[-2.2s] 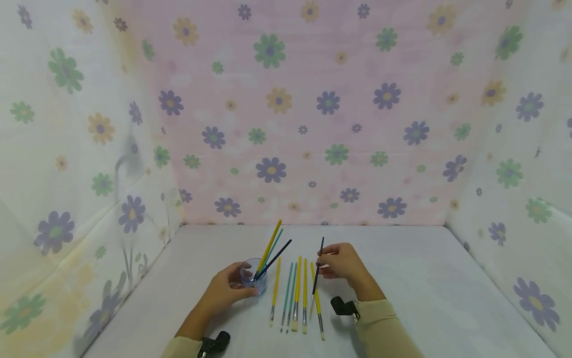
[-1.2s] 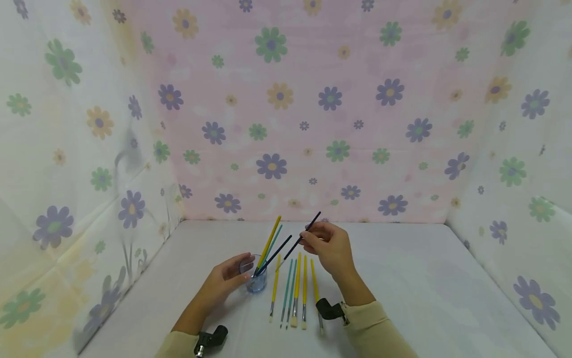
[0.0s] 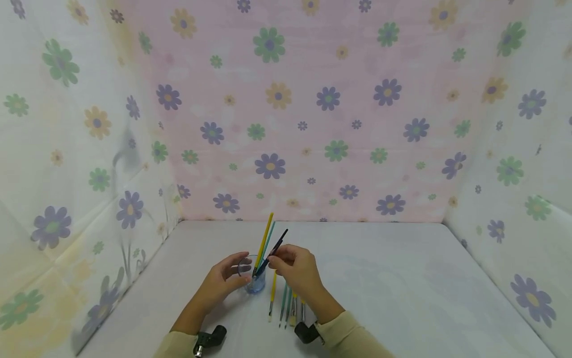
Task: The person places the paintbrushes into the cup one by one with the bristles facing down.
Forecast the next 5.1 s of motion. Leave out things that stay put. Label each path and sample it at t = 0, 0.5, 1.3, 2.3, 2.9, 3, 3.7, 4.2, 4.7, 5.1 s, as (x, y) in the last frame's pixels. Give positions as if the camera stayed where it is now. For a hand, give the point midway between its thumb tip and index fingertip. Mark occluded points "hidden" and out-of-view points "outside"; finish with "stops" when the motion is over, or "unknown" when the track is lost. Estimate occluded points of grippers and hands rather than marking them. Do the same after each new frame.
right hand: (263, 257) (267, 256) (299, 246) (315, 264) (308, 273) (307, 275) (307, 280) (308, 280) (308, 278) (309, 273)

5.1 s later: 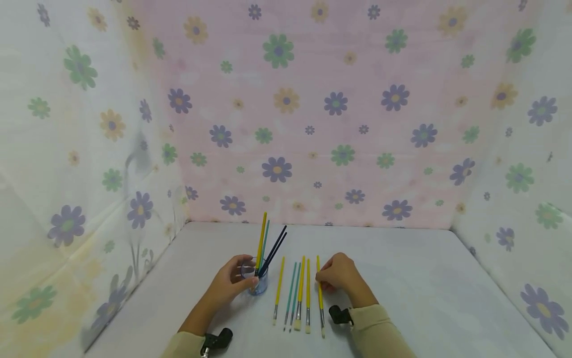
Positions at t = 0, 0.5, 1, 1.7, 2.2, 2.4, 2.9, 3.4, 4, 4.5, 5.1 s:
yellow paintbrush: (320, 294) (319, 283) (316, 263) (309, 241) (293, 243) (286, 249) (278, 257) (276, 261) stops
right hand: (314, 276) (313, 263) (313, 249) (308, 232) (293, 235) (285, 240) (273, 253) (271, 258) (295, 238) (316, 233) (322, 249)

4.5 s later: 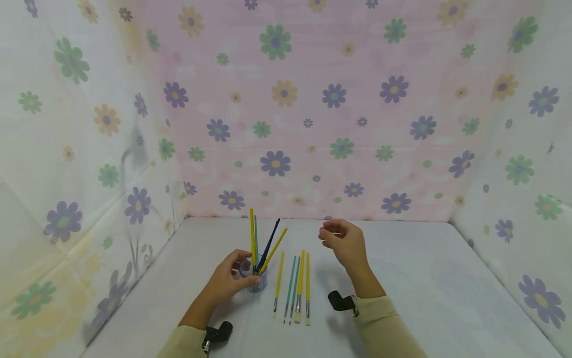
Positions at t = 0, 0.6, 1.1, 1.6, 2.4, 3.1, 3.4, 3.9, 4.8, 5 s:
yellow paintbrush: (307, 287) (307, 287) (307, 287) (306, 287) (309, 288) (309, 288) (311, 288) (312, 283) (308, 252) (308, 245)
right hand: (315, 228) (321, 243) (314, 263) (304, 272) (305, 275) (306, 273) (306, 272) (307, 266) (303, 241) (303, 236)

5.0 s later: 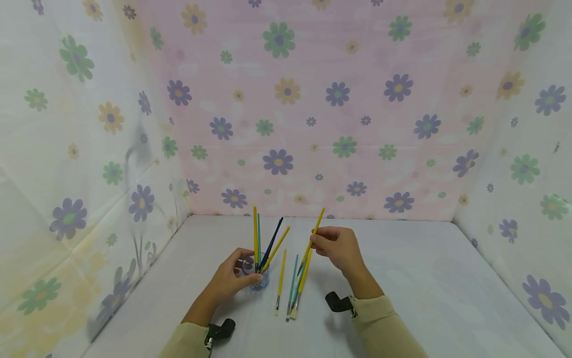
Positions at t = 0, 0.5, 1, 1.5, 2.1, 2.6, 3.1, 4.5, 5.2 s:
yellow paintbrush: (311, 244) (307, 232) (291, 236) (281, 245) (276, 252) stops
right hand: (305, 234) (303, 225) (288, 229) (276, 241) (267, 255) (265, 260) (280, 241) (285, 273) (301, 275)

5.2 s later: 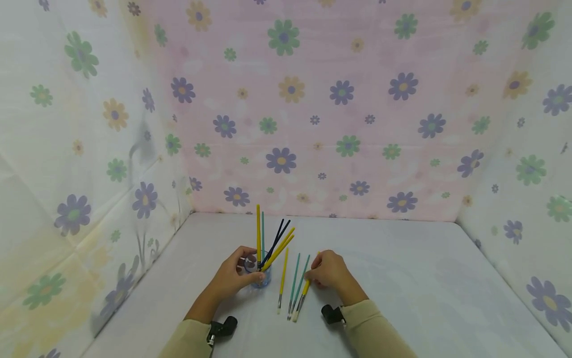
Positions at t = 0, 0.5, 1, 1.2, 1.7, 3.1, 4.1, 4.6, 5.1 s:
wide yellow paintbrush: (306, 287) (311, 286) (320, 286) (318, 286) (318, 285) (316, 248) (313, 232) (307, 232) (303, 231)
right hand: (304, 274) (309, 277) (314, 276) (311, 278) (312, 275) (309, 240) (307, 226) (300, 226) (295, 227)

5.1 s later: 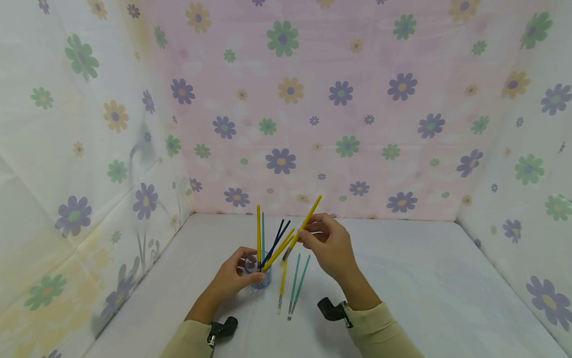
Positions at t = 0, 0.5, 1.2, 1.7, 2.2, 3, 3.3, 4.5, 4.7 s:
wide yellow paintbrush: (301, 231) (295, 234) (286, 240) (282, 244) (280, 247) (278, 249) (277, 251) (272, 245) (272, 245)
right hand: (294, 227) (288, 230) (280, 236) (276, 242) (274, 243) (270, 251) (265, 257) (297, 241) (298, 247)

